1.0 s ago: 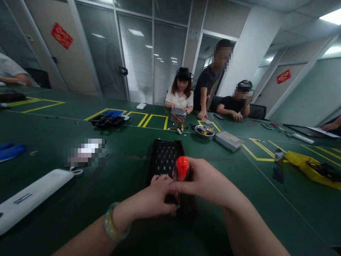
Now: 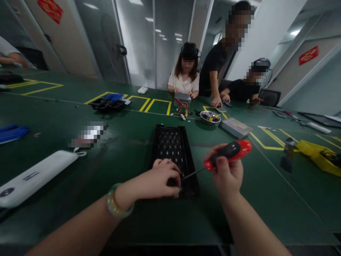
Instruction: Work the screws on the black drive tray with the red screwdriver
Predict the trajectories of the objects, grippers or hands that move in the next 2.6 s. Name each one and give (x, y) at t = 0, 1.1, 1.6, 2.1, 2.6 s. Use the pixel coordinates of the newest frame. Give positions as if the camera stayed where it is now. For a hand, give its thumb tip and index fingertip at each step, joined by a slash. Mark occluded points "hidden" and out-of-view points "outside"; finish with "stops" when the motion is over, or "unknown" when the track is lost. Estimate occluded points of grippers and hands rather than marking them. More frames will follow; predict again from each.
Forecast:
red and black screwdriver: (221, 157) (188, 158) (184, 161) (181, 163) (181, 163)
black drive tray: (173, 158) (173, 158) (173, 158) (173, 158) (166, 164)
left hand: (181, 194)/(179, 189) (172, 164)/(174, 161) (166, 156)/(169, 154) (160, 149)/(161, 142) (156, 148)/(156, 146)
right hand: (217, 157)/(215, 151) (189, 161)/(182, 152) (189, 163)/(178, 158) (189, 159)/(180, 154) (189, 160)/(186, 157)

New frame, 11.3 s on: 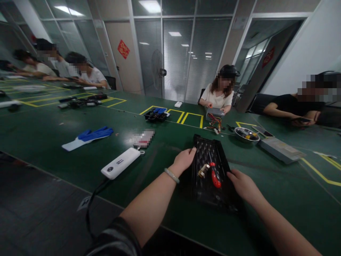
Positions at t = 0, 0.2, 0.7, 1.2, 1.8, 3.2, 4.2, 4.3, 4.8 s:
small yellow circuit board: (204, 170) (204, 170) (204, 170) (204, 170) (204, 170) (204, 170) (207, 167) (207, 163) (213, 166)
left hand: (196, 148)/(195, 154) (197, 152)/(194, 155) (196, 152)/(194, 155) (196, 152)/(194, 154) (196, 152)/(193, 153) (196, 152)/(193, 154) (207, 170)/(206, 166) (207, 165)/(207, 158) (214, 163)/(209, 158)
right hand: (229, 172)/(229, 180) (227, 174)/(229, 180) (226, 170)/(230, 171) (198, 199)/(196, 194) (202, 196)/(196, 197) (215, 200)/(218, 200) (215, 181)/(213, 179) (217, 179)/(215, 177) (217, 177)/(217, 163)

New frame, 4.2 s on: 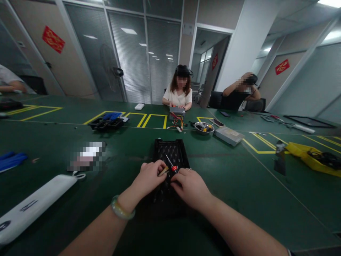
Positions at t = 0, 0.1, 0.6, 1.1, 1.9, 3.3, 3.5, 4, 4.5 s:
small yellow circuit board: (164, 171) (162, 167) (166, 170) (172, 167) (170, 167) (174, 165) (173, 169) (170, 174) (166, 178)
left hand: (166, 173)/(166, 169) (165, 169)/(165, 160) (169, 165)/(166, 160) (169, 165)/(168, 161) (166, 161)/(168, 163) (171, 173)/(172, 166) (171, 171)/(171, 168) (170, 170)/(173, 168) (168, 165)/(173, 163)
right hand: (174, 184)/(172, 182) (174, 181)/(173, 179) (174, 179)/(173, 164) (181, 168)/(177, 161) (180, 168)/(176, 164) (174, 174)/(181, 168) (171, 180)/(180, 173) (174, 179)/(174, 172) (174, 179)/(174, 178)

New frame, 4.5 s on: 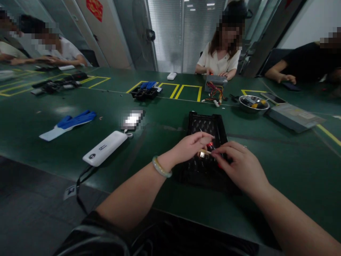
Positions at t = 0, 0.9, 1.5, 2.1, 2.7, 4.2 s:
red and black screwdriver: (211, 146) (211, 146) (211, 146) (211, 146) (217, 152) (262, 143)
small yellow circuit board: (205, 152) (199, 182) (196, 181) (197, 182) (203, 184) (203, 184)
left hand: (210, 139)/(214, 138) (198, 131)/(200, 131) (199, 131)/(200, 130) (199, 132)/(200, 131) (199, 131)/(201, 132) (210, 170)/(209, 172)
right hand: (215, 155)/(213, 154) (209, 180)/(208, 182) (205, 180)/(196, 178) (206, 181)/(197, 180) (219, 154)/(213, 146) (282, 146)/(268, 130)

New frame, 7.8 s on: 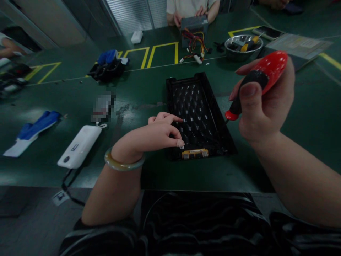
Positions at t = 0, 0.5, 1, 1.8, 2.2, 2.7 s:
left hand: (184, 144)/(179, 145) (185, 149)/(180, 150) (183, 133)/(178, 136) (183, 114)/(181, 118) stops

